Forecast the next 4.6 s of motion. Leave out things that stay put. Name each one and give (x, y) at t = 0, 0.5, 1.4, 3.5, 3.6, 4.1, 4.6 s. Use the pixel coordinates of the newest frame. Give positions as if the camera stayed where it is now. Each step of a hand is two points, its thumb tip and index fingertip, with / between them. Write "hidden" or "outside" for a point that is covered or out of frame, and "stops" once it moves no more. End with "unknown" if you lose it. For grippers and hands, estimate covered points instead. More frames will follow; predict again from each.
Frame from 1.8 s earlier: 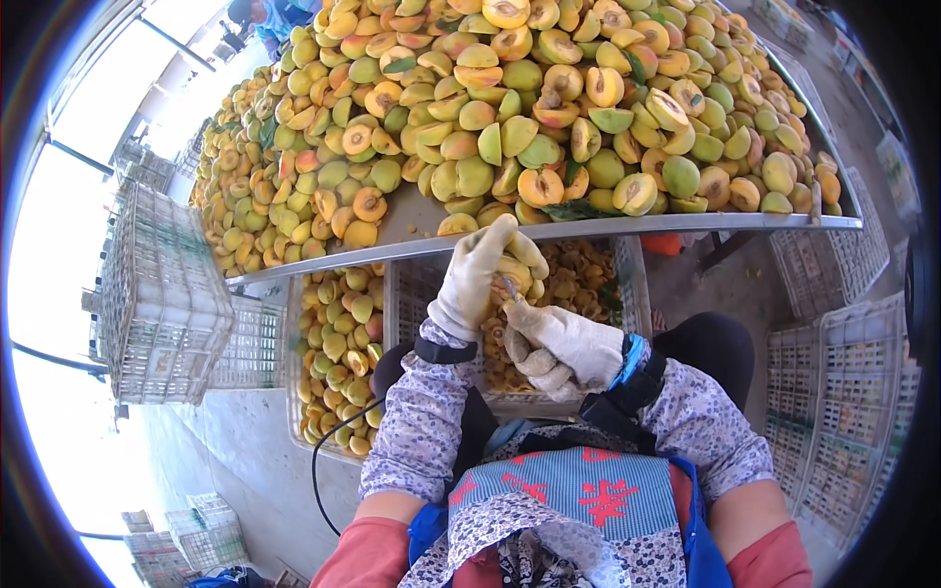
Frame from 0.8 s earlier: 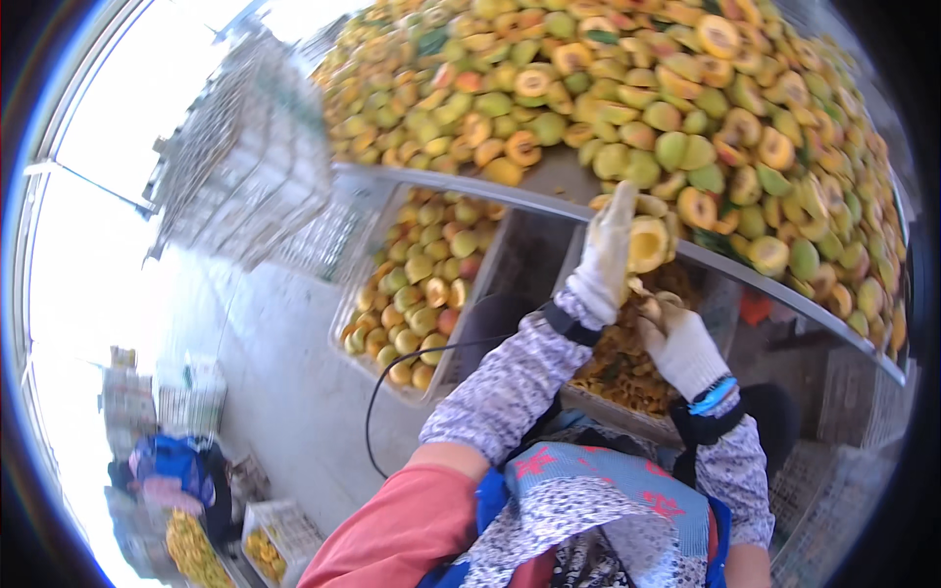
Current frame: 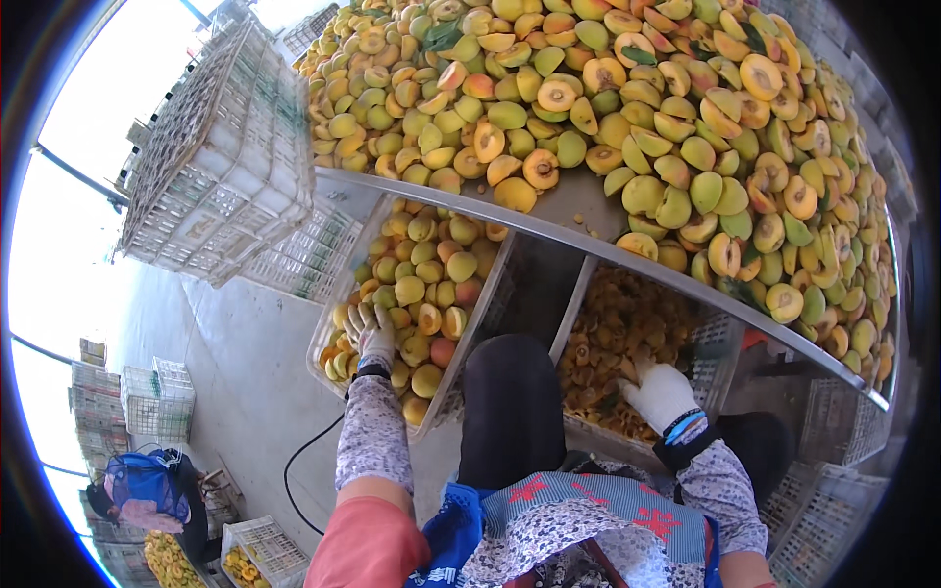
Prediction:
wooden-handled pitting knife: (629, 370) (635, 355) (680, 305) (650, 359) (637, 361) (624, 379) (619, 361)
yellow peach half: (515, 194) (561, 209) (668, 252) (543, 244) (435, 255) hidden hidden
left hand: (382, 309)/(362, 303) (532, 193)/(487, 172) (646, 198)/(673, 227) (517, 183)/(546, 193) (412, 212)/(430, 215) (361, 275)/(337, 271) (541, 159)/(528, 165)
right hand: (621, 382)/(632, 372) (632, 369)/(645, 362) (672, 323)/(674, 318) (644, 371)/(654, 360) (632, 374)/(643, 362) (618, 391)/(626, 379) (610, 372)/(625, 363)

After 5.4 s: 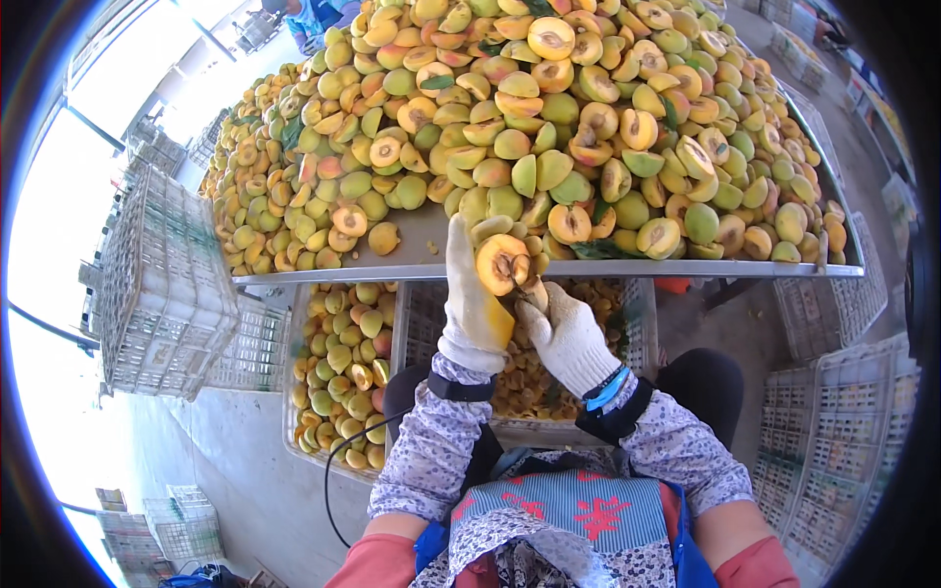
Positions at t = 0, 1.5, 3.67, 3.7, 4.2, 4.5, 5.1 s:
wooden-handled pitting knife: (532, 290) (528, 328) (533, 301) (534, 296) (541, 289) (535, 293) (527, 305)
orange-yellow peach half: (501, 265) (532, 313) hidden hidden hidden hidden hidden
yellow peach half: hidden hidden (442, 216) (450, 224) (512, 263) (512, 273) (506, 281)
left hand: (453, 227)/(502, 226) (544, 254)/(567, 293) (409, 191)/(444, 198) (416, 199)/(462, 208) (470, 239)/(522, 232) (474, 242)/(522, 239) (466, 249)/(508, 246)
right hand: (523, 307)/(533, 301) (542, 327)/(551, 383) (525, 324)/(537, 310) (523, 315)/(533, 300) (526, 301)/(523, 291) (520, 304)/(510, 311) (509, 319)/(503, 319)

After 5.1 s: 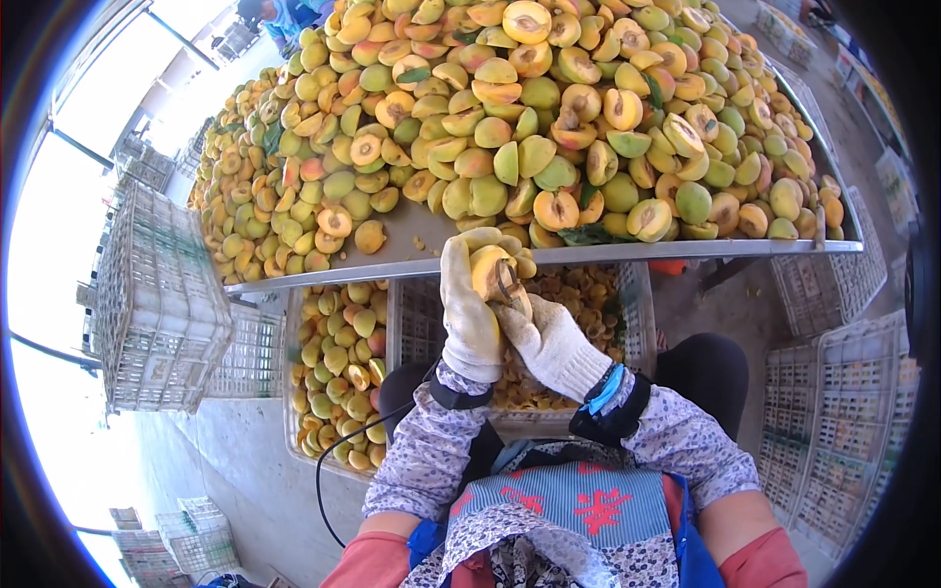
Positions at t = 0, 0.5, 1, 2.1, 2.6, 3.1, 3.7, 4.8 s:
wooden-handled pitting knife: (516, 295) (511, 302) (529, 319) (548, 358) (527, 353) (520, 346) (535, 271) (521, 306)
yellow peach half: (493, 272) (495, 274) (535, 286) hidden hidden hidden hidden hidden
yellow peach half: (419, 185) (419, 185) (419, 185) (419, 185) (419, 185) (432, 163) (507, 245) (512, 275)
left hand: (449, 242)/(492, 236) (465, 239)/(504, 247) (533, 235)/(551, 283) (330, 322)/(315, 321) (385, 186)/(384, 180) (434, 157)/(411, 134) (467, 225)/(489, 205) (481, 229)/(527, 256)
right hand: (498, 310)/(493, 311) (503, 311)/(510, 360) (526, 323)/(542, 370) (544, 373)/(553, 363) (524, 371)/(536, 354) (521, 359)/(541, 347) (519, 291)/(523, 272) (506, 320)/(504, 328)

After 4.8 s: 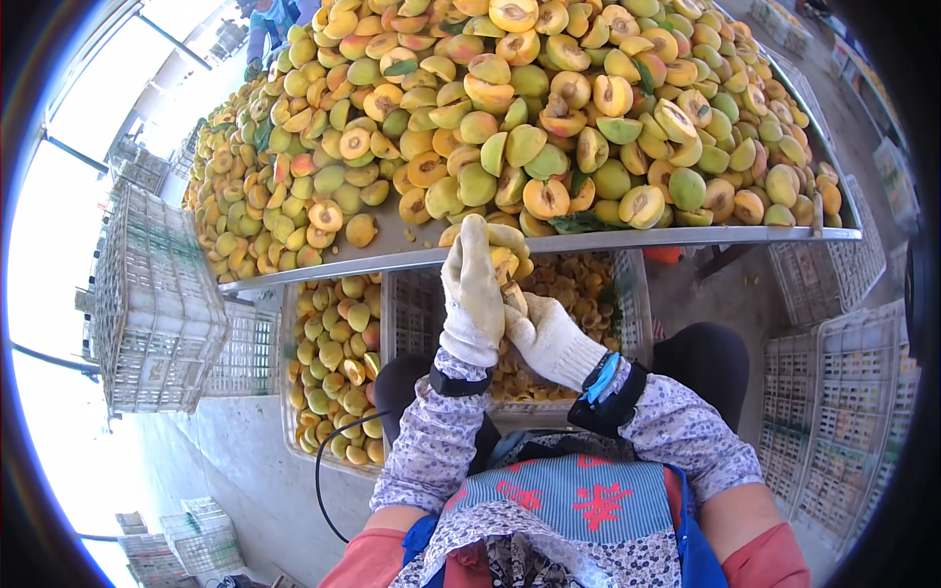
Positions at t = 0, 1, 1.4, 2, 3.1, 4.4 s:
wooden-handled pitting knife: (513, 297) (548, 320) (552, 341) (519, 342) (528, 262) (508, 296)
yellow peach half: (503, 265) (305, 325) hidden hidden hidden hidden
yellow peach half: (416, 206) (416, 206) (416, 206) (416, 206) (502, 243) (497, 270)
left hand: (470, 219)/(517, 245) (269, 303)/(287, 302) (281, 325)/(274, 330) (344, 230)/(335, 217) (454, 210)/(504, 206) (459, 213)/(515, 248)
right hand: (498, 311)/(496, 320) (545, 333)/(559, 321) (546, 355)/(552, 340) (515, 358)/(533, 341) (518, 279)/(529, 267) (509, 303)/(518, 362)

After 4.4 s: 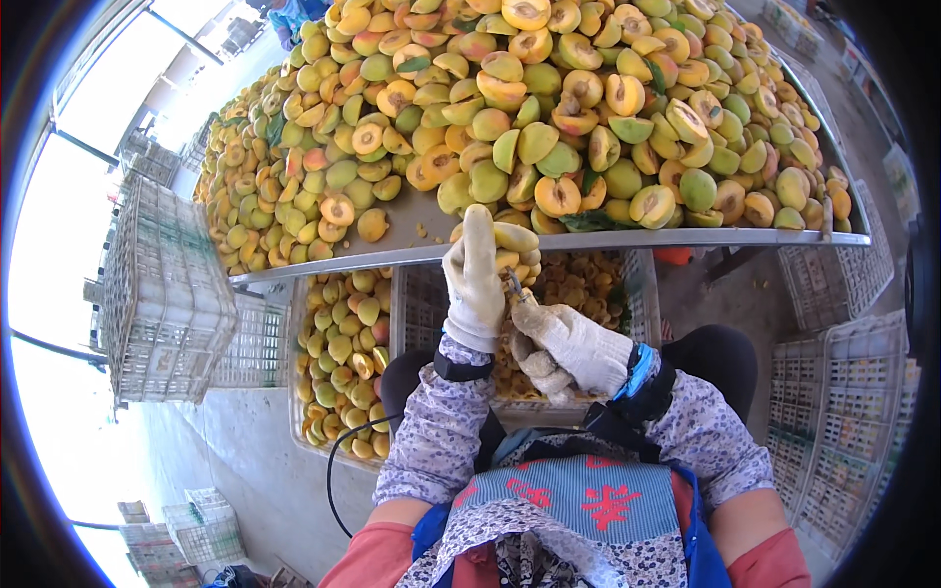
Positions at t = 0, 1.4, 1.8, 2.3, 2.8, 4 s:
wooden-handled pitting knife: (518, 293) (531, 350) (525, 342) (522, 329) (534, 255) (520, 297)
orange-yellow peach half: (422, 173) (422, 173) (422, 173) (411, 189) (493, 238) (509, 264)
left hand: (470, 209)/(525, 245) (333, 392)/(317, 398) (375, 203)/(350, 185) (405, 175)/(400, 172) (473, 218)/(469, 195) (479, 210)/(514, 231)
right hand: (519, 300)/(525, 359) (532, 365)/(539, 351) (523, 357)/(543, 344) (521, 344)/(540, 328) (526, 277)/(538, 259) (507, 303)/(512, 343)

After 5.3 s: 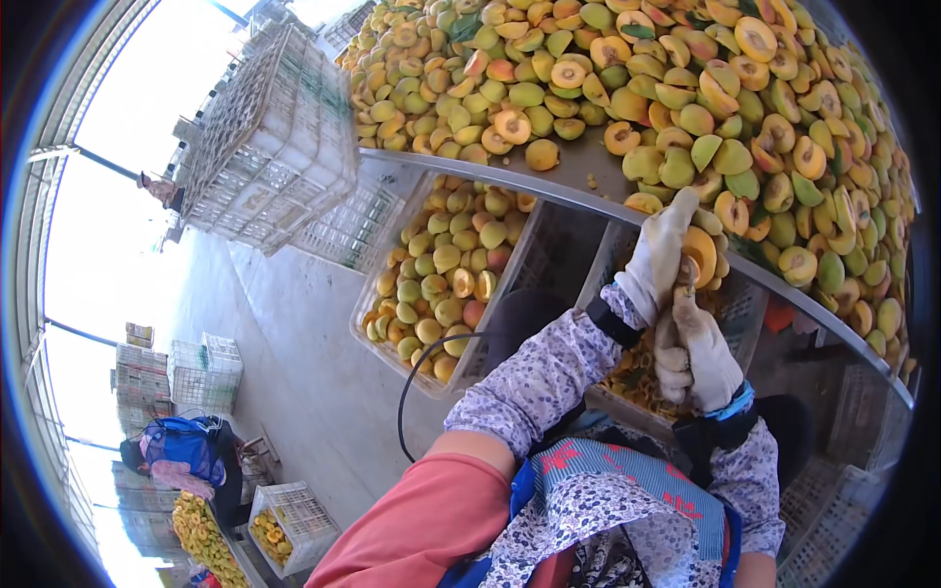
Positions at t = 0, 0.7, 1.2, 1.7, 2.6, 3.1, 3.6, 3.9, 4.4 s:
wooden-handled pitting knife: (687, 287) (649, 338) (640, 316) (653, 319) (682, 261) (670, 272) (674, 277) (686, 281) (683, 296)
orange-yellow peach half: (622, 138) (622, 138) (622, 138) (637, 163) (668, 225) (675, 243) (674, 252) (679, 262) (695, 281)
left hand: (686, 188)/(709, 225) (485, 197)/(471, 203) (497, 220)/(482, 207) (630, 122)/(601, 111) (654, 176)/(677, 180) (671, 206)/(676, 197) (685, 194)/(699, 233) (701, 203)/(711, 255) (729, 236)/(719, 283)
right hand: (688, 295)/(673, 340) (642, 355)/(659, 348) (633, 329)/(648, 327) (646, 328)/(663, 324) (670, 276)/(681, 276) (662, 273)/(639, 301) (670, 282)/(648, 329) (685, 288)/(666, 343) (687, 304)/(674, 352)

